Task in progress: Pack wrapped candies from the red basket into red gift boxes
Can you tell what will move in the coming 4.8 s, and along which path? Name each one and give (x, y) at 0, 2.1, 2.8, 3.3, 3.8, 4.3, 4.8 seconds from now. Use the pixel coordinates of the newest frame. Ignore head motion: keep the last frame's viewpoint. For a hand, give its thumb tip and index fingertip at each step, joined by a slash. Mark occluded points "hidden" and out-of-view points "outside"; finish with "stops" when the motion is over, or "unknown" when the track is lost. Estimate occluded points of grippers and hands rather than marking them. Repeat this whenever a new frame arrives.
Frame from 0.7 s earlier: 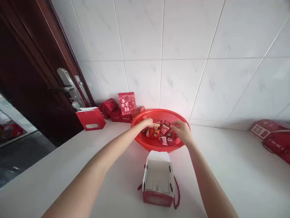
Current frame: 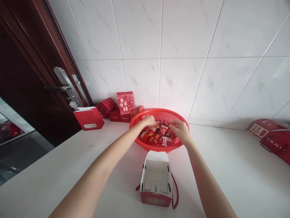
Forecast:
right hand: (170, 126)/(168, 125) (174, 117)/(174, 121) (174, 118)/(175, 121) (174, 118)/(175, 121) (175, 119)/(176, 120) stops

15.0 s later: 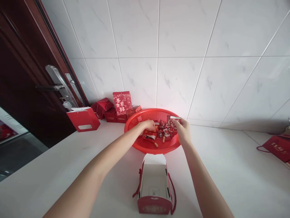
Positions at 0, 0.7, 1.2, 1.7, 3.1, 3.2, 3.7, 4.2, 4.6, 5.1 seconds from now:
left hand: (157, 130)/(154, 130) (164, 124)/(163, 120) (167, 124)/(166, 120) (167, 126)/(167, 121) (166, 116)/(164, 115) (166, 116)/(164, 115) (166, 116)/(165, 114) (166, 119)/(165, 116) (166, 120)/(167, 116) (168, 117)/(168, 118)

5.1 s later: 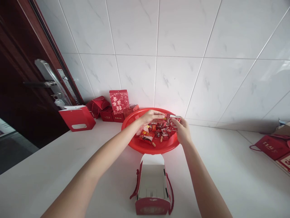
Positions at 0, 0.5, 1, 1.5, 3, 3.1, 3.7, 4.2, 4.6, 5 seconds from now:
bunch of red wrapped candies and packets: (173, 122) (173, 122) (176, 125) (173, 134) (166, 139) (168, 138) (170, 138) (179, 136) (181, 139) (173, 147)
left hand: (166, 117)/(166, 118) (167, 115)/(167, 116) (162, 115)/(160, 116) (160, 126)/(161, 130) (161, 129)/(160, 135) (159, 128)/(161, 128) (163, 134)/(163, 133) (153, 123)/(154, 123) (154, 146)/(155, 148) (149, 165)/(142, 174)
right hand: (171, 117)/(172, 119) (171, 117)/(171, 119) (171, 118)/(171, 119) (169, 125)/(168, 124) (161, 139)/(161, 129) (163, 138)/(162, 128) (166, 139)/(165, 128) (172, 135)/(173, 124) (173, 139)/(175, 126) (168, 151)/(168, 141)

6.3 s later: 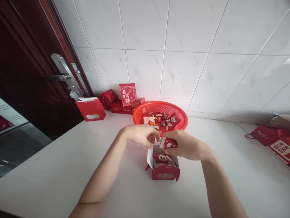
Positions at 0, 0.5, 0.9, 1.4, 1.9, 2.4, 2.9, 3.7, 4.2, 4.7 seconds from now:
bunch of red wrapped candies and packets: (168, 145) (164, 141) (164, 152) (165, 161) (166, 168) (166, 168) hidden hidden hidden hidden
left hand: (151, 149)/(155, 146) (151, 149)/(156, 147) (150, 149)/(155, 146) (150, 150)/(156, 146) (156, 156)/(159, 152) (162, 152)/(163, 144) (164, 167)/(169, 150) (157, 159)/(162, 140) (155, 159)/(158, 154) (161, 165)/(161, 152)
right hand: (167, 150)/(163, 149) (158, 142)/(160, 137) (163, 150)/(156, 148) (169, 156)/(163, 156) (179, 154)/(173, 149) (184, 150)/(177, 139) (170, 155)/(173, 146) (174, 153)/(174, 146) (176, 158)/(173, 155) (175, 157)/(174, 151)

